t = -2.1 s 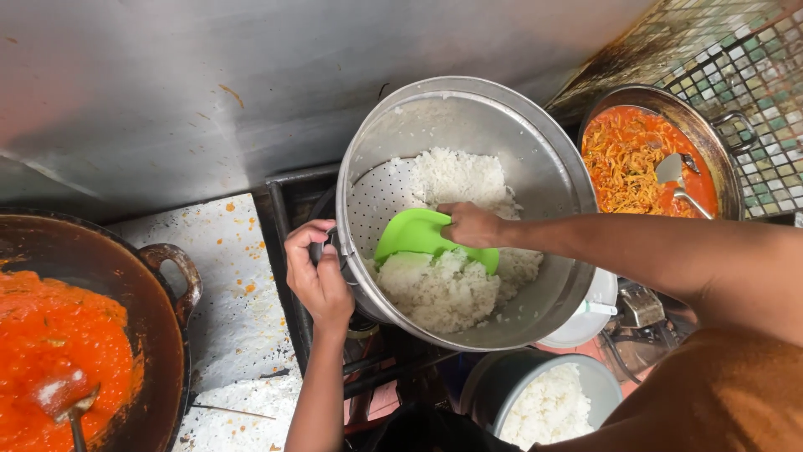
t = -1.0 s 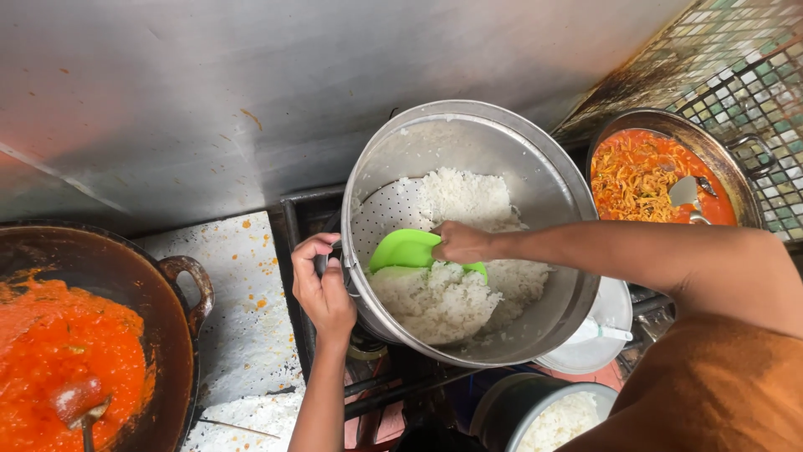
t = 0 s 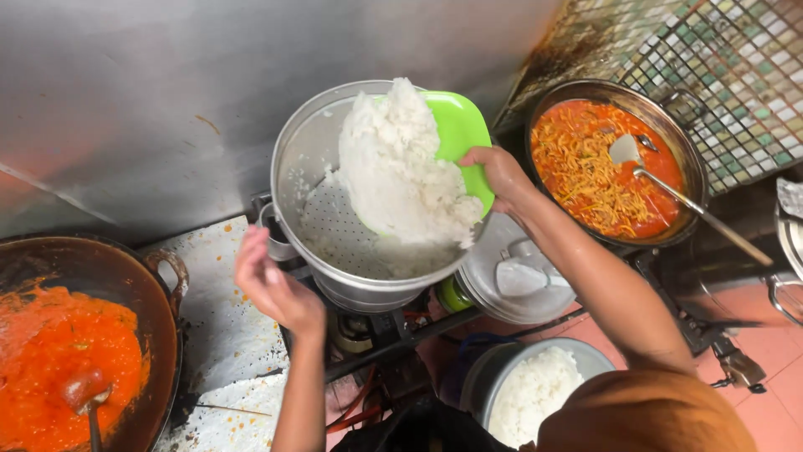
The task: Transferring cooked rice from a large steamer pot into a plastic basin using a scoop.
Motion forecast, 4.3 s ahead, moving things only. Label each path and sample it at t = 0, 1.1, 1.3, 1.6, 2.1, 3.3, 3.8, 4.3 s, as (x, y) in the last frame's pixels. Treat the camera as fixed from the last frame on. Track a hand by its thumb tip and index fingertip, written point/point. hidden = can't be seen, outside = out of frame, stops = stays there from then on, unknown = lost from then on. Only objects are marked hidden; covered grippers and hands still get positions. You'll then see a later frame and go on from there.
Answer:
green plastic scoop bowl: (433, 163) (564, 418) (568, 416) (574, 406) (640, 162) (403, 183) (397, 189) (411, 180)
large aluminium steamer pot: (376, 198) (376, 198) (376, 198) (376, 198) (376, 198) (417, 204) (413, 193) (409, 197)
left hand: (276, 270)/(262, 246) (471, 363)/(486, 365) (474, 365)/(488, 367) (482, 366)/(498, 365) (238, 253)/(219, 236) (274, 224)/(274, 221) stops
right hand: (465, 163)/(450, 163) (563, 423)/(582, 427) (574, 425)/(591, 425) (600, 423)/(608, 416) (660, 193)/(666, 167) (410, 161)/(394, 166) (413, 174)/(413, 171) (429, 167)/(428, 154)

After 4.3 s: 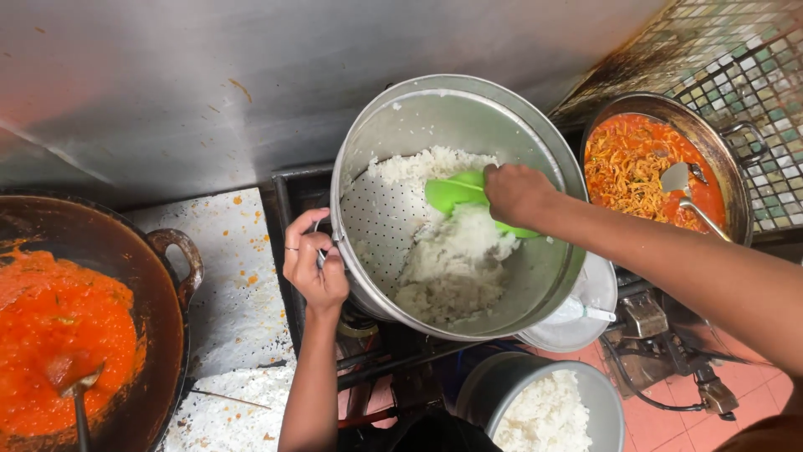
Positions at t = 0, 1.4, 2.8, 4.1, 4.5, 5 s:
green plastic scoop bowl: (477, 201) (463, 228) (471, 185) outside outside (707, 226)
large aluminium steamer pot: (458, 208) (472, 213) (449, 203) (406, 210) stops
left hand: (328, 250)/(329, 248) (329, 250)/(329, 246) (335, 243)/(325, 234) (530, 443)/(517, 410) (466, 425)/(454, 387) (298, 256)/(264, 234)
right hand: (502, 190)/(502, 174) (478, 206)/(465, 202) (501, 186)/(482, 167) outside outside (755, 273)/(798, 225)

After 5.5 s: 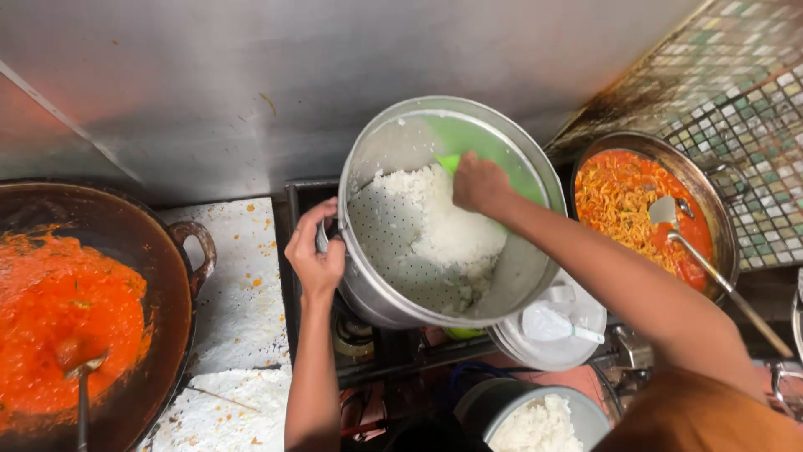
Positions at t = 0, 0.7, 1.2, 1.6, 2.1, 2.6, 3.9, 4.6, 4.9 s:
green plastic scoop bowl: (459, 171) (491, 205) (457, 177) (417, 227) (428, 170) (416, 172) (417, 248) (486, 183) (591, 276)
large aluminium steamer pot: (448, 213) (449, 218) (446, 219) (449, 219) (452, 219) (447, 221) (465, 231) (423, 206) (423, 206)
left hand: (329, 236)/(330, 206) (332, 234)/(336, 212) (334, 235)/(337, 214) (332, 235)/(334, 214) (335, 235)/(338, 216) (335, 236)/(338, 216) (341, 237)/(342, 218) (327, 233)/(308, 200) (467, 361)/(459, 317)
right hand: (465, 185)/(475, 163) (518, 206)/(511, 160) (474, 194)/(474, 168) (456, 227)/(431, 190) (444, 180)/(446, 152) (445, 188)/(428, 153) (439, 243)/(435, 247) (527, 184)/(509, 176) (642, 304)/(621, 288)

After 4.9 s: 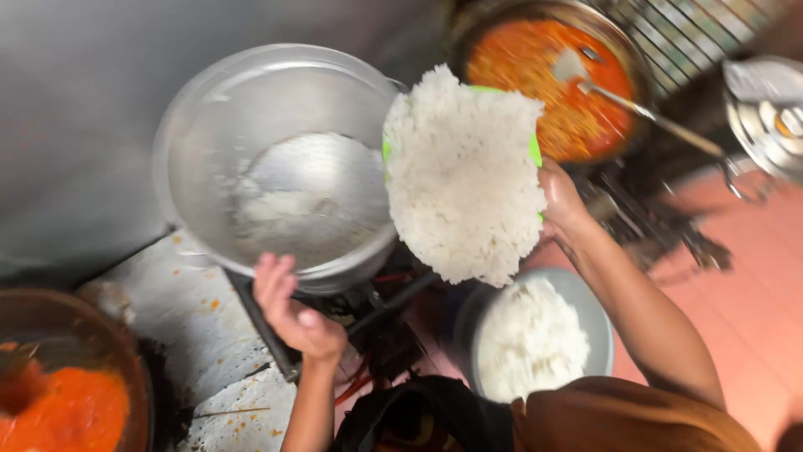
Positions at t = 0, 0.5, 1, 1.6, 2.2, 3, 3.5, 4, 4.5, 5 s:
green plastic scoop bowl: (464, 169) (571, 335) (571, 336) (464, 74) (255, 216) (295, 228) (283, 164) (324, 174) (337, 222) (307, 213)
large aluminium steamer pot: (291, 169) (291, 169) (291, 169) (291, 169) (350, 176) (355, 181) (355, 188) (362, 193) (380, 186) (362, 183)
left hand: (310, 315)/(296, 277) (485, 331)/(468, 311) (468, 332)/(452, 313) (208, 295)/(193, 279) (146, 222)/(136, 197) (145, 216)/(148, 201) stops
right hand: (516, 175)/(495, 168) (585, 341)/(594, 334) (590, 343)/(603, 338) (504, 121)/(496, 104) (295, 194)/(244, 186) (300, 197)/(299, 199) (291, 123)/(254, 148) (330, 134)/(301, 161) (337, 192)/(311, 203) (316, 179)/(323, 186)

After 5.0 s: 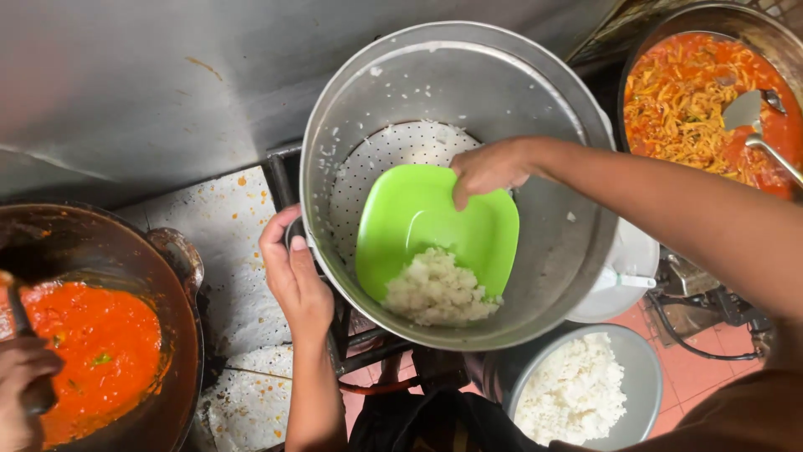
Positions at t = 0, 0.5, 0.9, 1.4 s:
green plastic scoop bowl: (437, 241) (588, 212) (694, 395) (654, 384)
large aluminium steamer pot: (459, 186) (371, 142) stops
left hand: (298, 236)/(296, 214) outside/(441, 392) (597, 395)/(596, 361) (522, 363)/(518, 344)
right hand: (462, 210)/(460, 213) (657, 207)/(622, 194) (729, 420)/(712, 396) (653, 405)/(677, 401)

